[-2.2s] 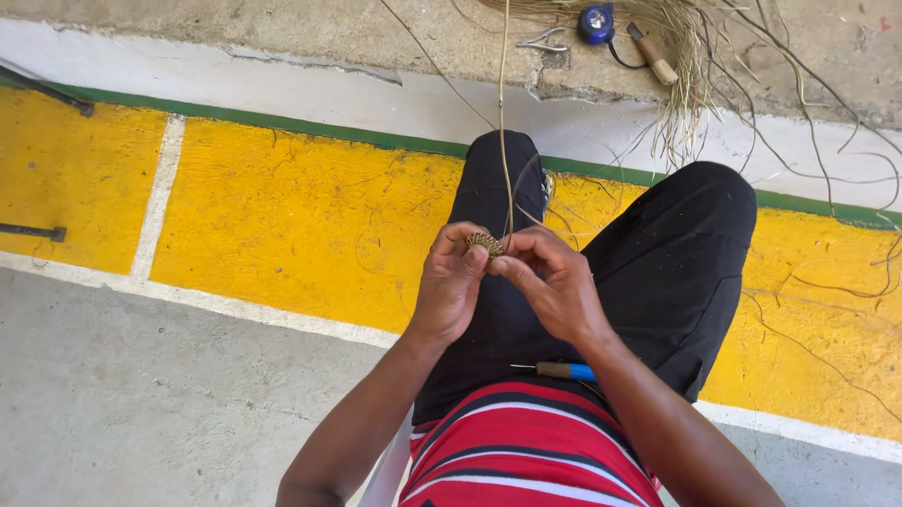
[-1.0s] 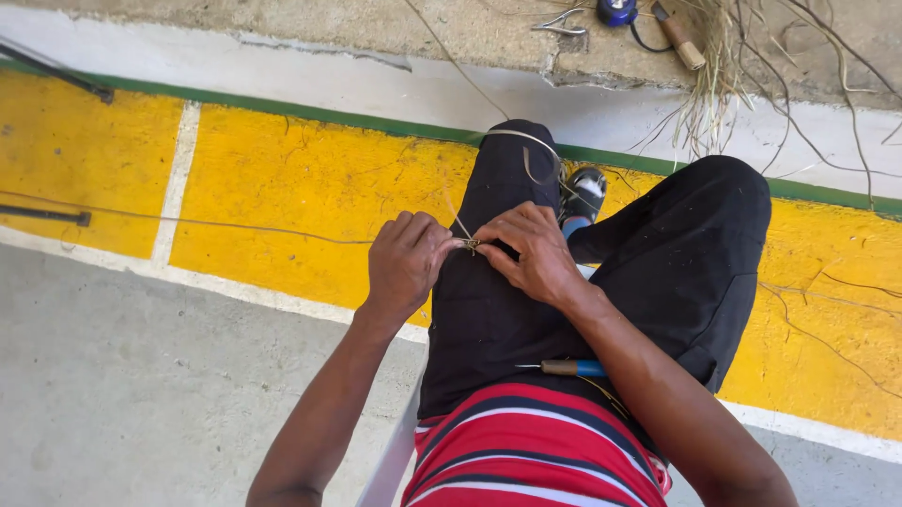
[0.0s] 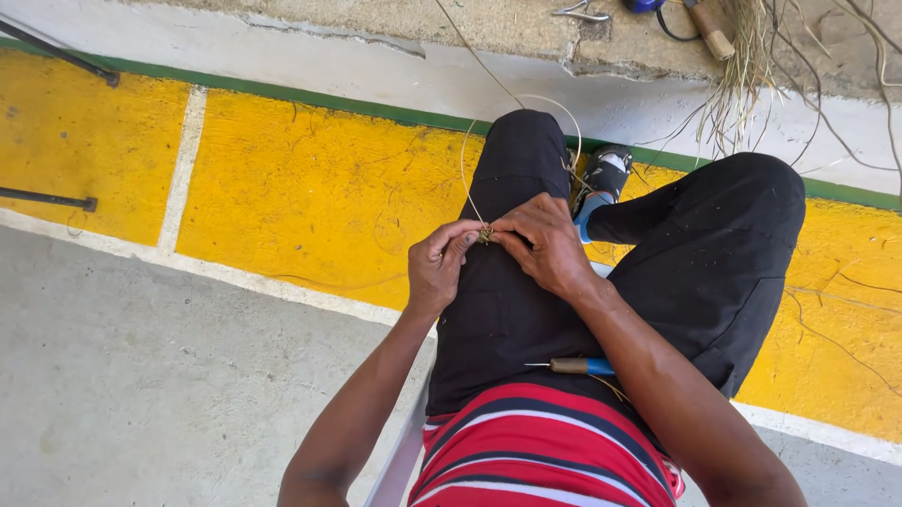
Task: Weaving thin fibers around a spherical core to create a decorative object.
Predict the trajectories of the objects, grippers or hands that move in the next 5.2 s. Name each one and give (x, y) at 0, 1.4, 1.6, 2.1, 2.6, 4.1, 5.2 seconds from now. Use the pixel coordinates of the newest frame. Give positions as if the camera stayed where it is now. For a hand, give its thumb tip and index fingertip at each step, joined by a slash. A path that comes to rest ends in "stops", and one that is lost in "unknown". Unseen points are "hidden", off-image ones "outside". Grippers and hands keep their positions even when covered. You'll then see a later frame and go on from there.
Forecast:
long thin fiber strand: (521, 96) (616, 174) (496, 139) (530, 87) (519, 104) (569, 315) (531, 292)
left hand: (474, 232)/(478, 224) (472, 209)/(481, 206) (482, 212)/(494, 210) (493, 225)/(506, 223) (492, 228)/(501, 224) (489, 252)/(478, 237) (482, 242)/(486, 239)
right hand: (497, 239)/(496, 227) outside (596, 221)/(624, 184) (514, 231)/(513, 224) (507, 240)/(506, 230) (490, 238)/(481, 227) (500, 215)/(497, 210)

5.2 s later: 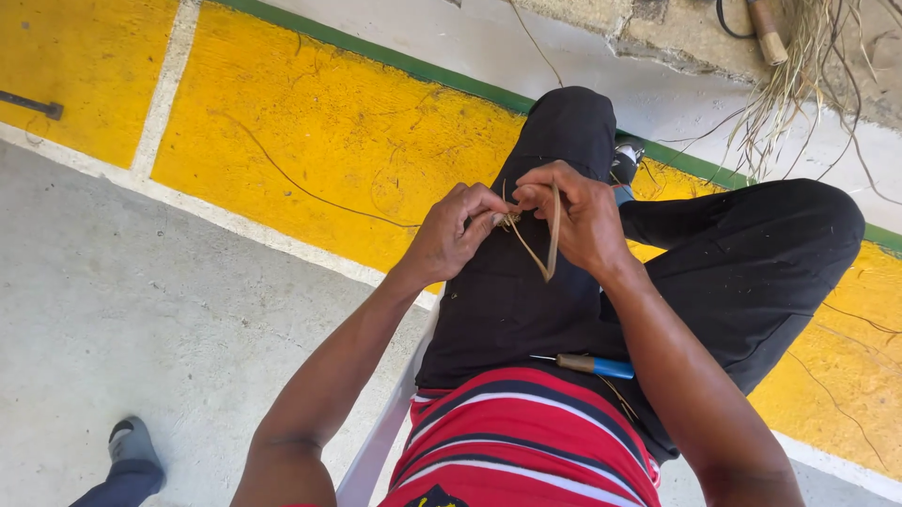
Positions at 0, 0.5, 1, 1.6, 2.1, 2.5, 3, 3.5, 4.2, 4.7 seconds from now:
long thin fiber strand: (548, 276) (543, 326) (534, 266) (515, 184) (555, 135) (561, 88) (538, 119) (542, 112) (546, 110) (527, 126)
left hand: (502, 217)/(507, 214) (500, 228)/(521, 216) (494, 227)/(513, 215) (503, 226)/(525, 217) (494, 210)/(504, 200) (487, 211)/(503, 204) (489, 215)/(507, 202) stops
right hand: (527, 190)/(524, 184) (537, 196)/(529, 174) (526, 149)/(517, 115) (513, 78)/(502, 99) unknown

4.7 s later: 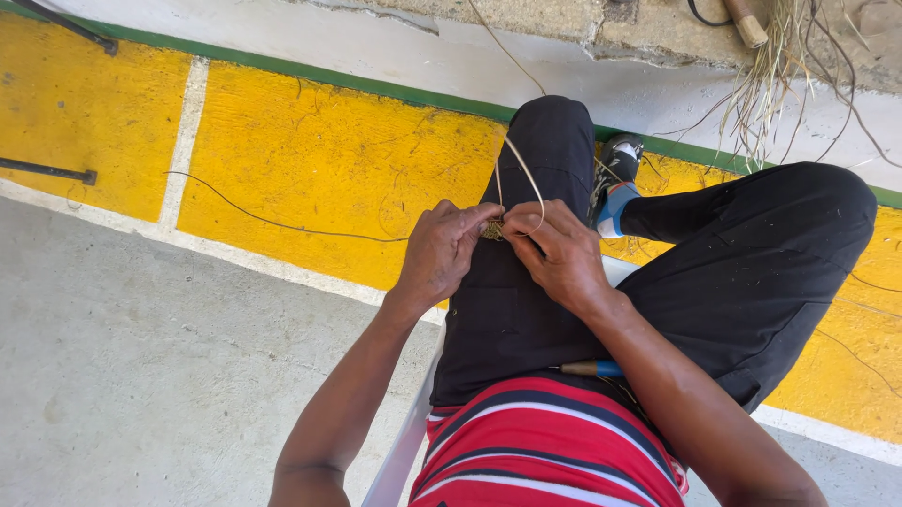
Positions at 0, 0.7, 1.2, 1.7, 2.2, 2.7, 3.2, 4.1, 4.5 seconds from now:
long thin fiber strand: (509, 141) (547, 312) (523, 270) (478, 172) (550, 146) (528, 136) stops
right hand: (510, 237)/(510, 227) (498, 215)/(490, 212) (502, 199)/(484, 169) outside (642, 78)/(637, 56) (524, 242)/(524, 231) (524, 238)/(521, 228) (512, 238)/(512, 227) (506, 234)/(509, 227)

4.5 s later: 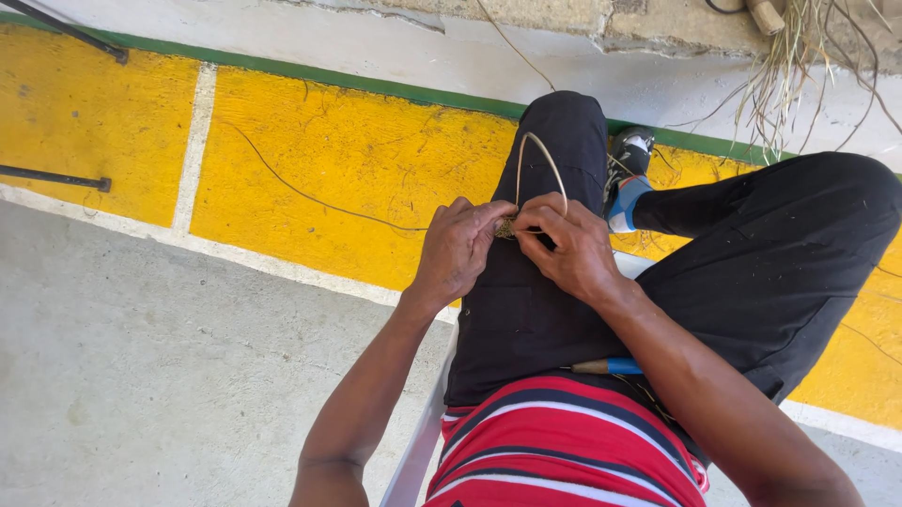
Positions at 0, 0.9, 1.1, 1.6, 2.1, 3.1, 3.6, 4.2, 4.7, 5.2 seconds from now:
small woven fiber ball: (503, 227) (516, 233) (501, 227) (499, 237) (507, 234) (509, 244) (519, 245) (503, 224) stops
long thin fiber strand: (533, 135) (518, 213) (504, 257) (520, 274) (517, 256) (543, 300) (509, 202) (549, 148) (549, 140) (540, 136)
left hand: (501, 224)/(512, 206) (499, 240)/(505, 234) (489, 237)/(493, 227) (488, 239)/(482, 224) (492, 233)/(499, 223) (505, 240)/(514, 223) (508, 244)/(524, 232) (495, 227)/(505, 218) stops
right hand: (518, 230)/(521, 223) (500, 192)/(500, 192) (520, 215)/(518, 201) (518, 246)/(513, 232) (520, 239)/(517, 223) (537, 233)/(529, 222) (487, 68)/(486, 85) (663, 17)/(646, 31) (530, 249)/(531, 239) (526, 243)/(524, 233)

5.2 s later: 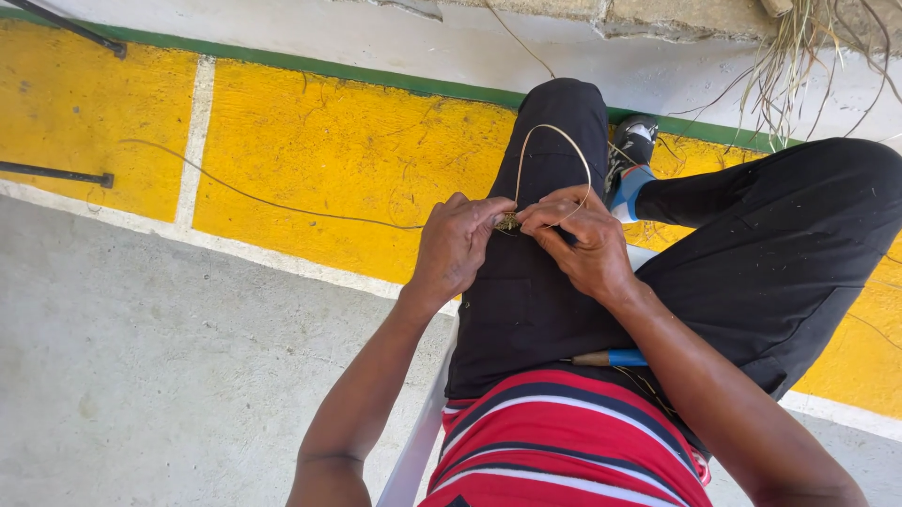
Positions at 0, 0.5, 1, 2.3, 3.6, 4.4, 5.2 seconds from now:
long thin fiber strand: (545, 125) (536, 131) (563, 312) (486, 128) (543, 152) (559, 180) (531, 217)
left hand: (500, 218)/(513, 203) (500, 220)/(511, 199) (499, 232)/(516, 196) (496, 224)/(494, 205) (500, 232)/(518, 205) (497, 235)/(504, 225) (501, 227)/(503, 222)
right hand: (531, 234)/(529, 225) (522, 220)/(521, 211) (513, 226)/(511, 220) outside (527, 238)/(525, 227) (525, 243)/(528, 231) (561, 102)/(566, 90)

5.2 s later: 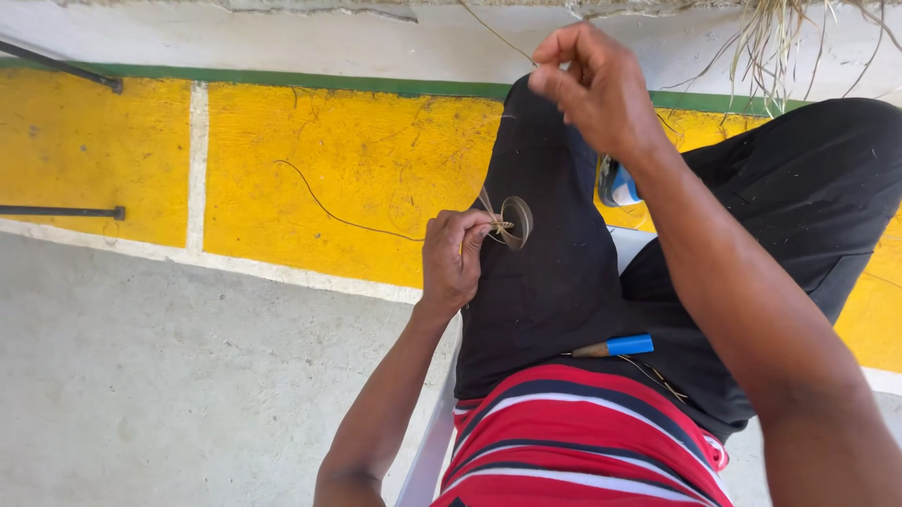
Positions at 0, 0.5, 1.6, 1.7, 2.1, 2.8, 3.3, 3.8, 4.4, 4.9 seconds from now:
long thin fiber strand: (519, 211) (518, 231) (483, 102) (505, 135) (534, 111) (522, 143) (515, 145) (530, 310) (506, 290) (466, 123)
left hand: (490, 225)/(491, 219) (487, 218)/(492, 206) (483, 218)/(489, 206) (480, 216)/(487, 205) (484, 216)/(494, 201) (488, 216)/(498, 198) (487, 218)/(496, 199) (491, 229)/(504, 217) stops
right hand: (533, 94)/(538, 81) (510, 190)/(508, 183) outside unknown

